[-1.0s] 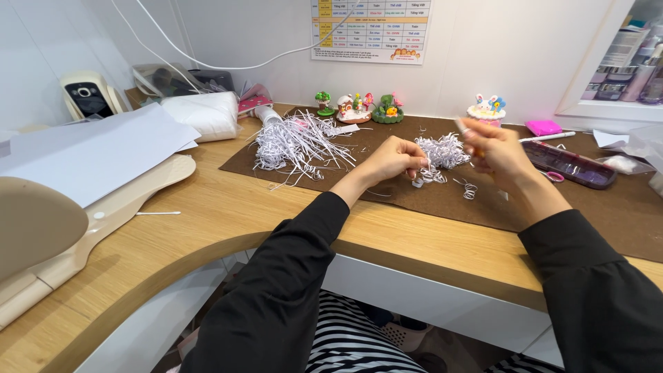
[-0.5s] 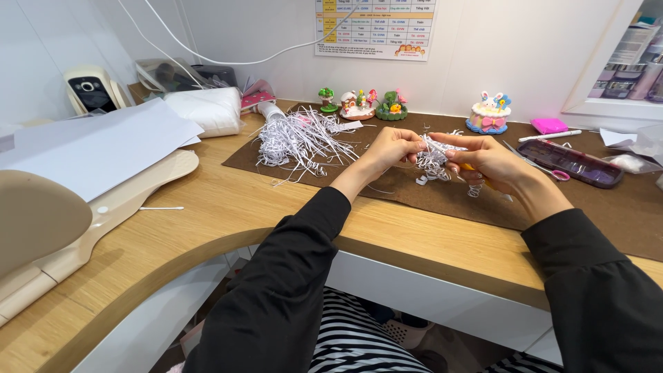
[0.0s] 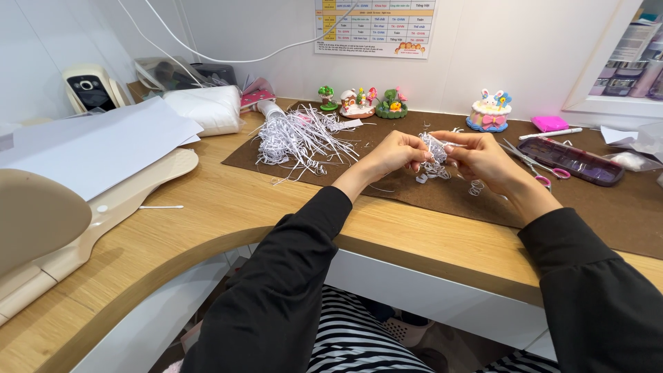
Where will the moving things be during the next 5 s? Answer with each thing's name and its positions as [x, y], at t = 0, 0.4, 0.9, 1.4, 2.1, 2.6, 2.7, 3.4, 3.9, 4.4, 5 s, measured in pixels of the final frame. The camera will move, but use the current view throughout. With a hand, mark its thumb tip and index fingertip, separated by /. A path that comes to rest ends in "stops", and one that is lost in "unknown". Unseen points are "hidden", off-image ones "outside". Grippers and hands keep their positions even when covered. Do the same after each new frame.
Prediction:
slim craft tool with yellow handle: [466, 163] [481, 146] [466, 153] [460, 163] [479, 153] [462, 169] [462, 169] [480, 155] [454, 160] stops
left hand: [429, 156]/[432, 158] [428, 152]/[432, 150] [409, 145]/[425, 116] [425, 151]/[431, 122] [424, 144]/[426, 149] [428, 138]/[432, 134] [428, 142]/[432, 139] [422, 145]/[424, 143] [407, 147]/[406, 152] [427, 154]/[423, 156] [422, 135]/[427, 142]
right hand: [445, 148]/[433, 131] [472, 129]/[468, 111] [457, 141]/[450, 126] [448, 145]/[432, 131] [465, 128]/[454, 112] [442, 150]/[427, 136] [442, 150]/[428, 133] [471, 145]/[472, 125] [443, 158]/[429, 141] [447, 158]/[434, 145] [441, 149]/[425, 132]

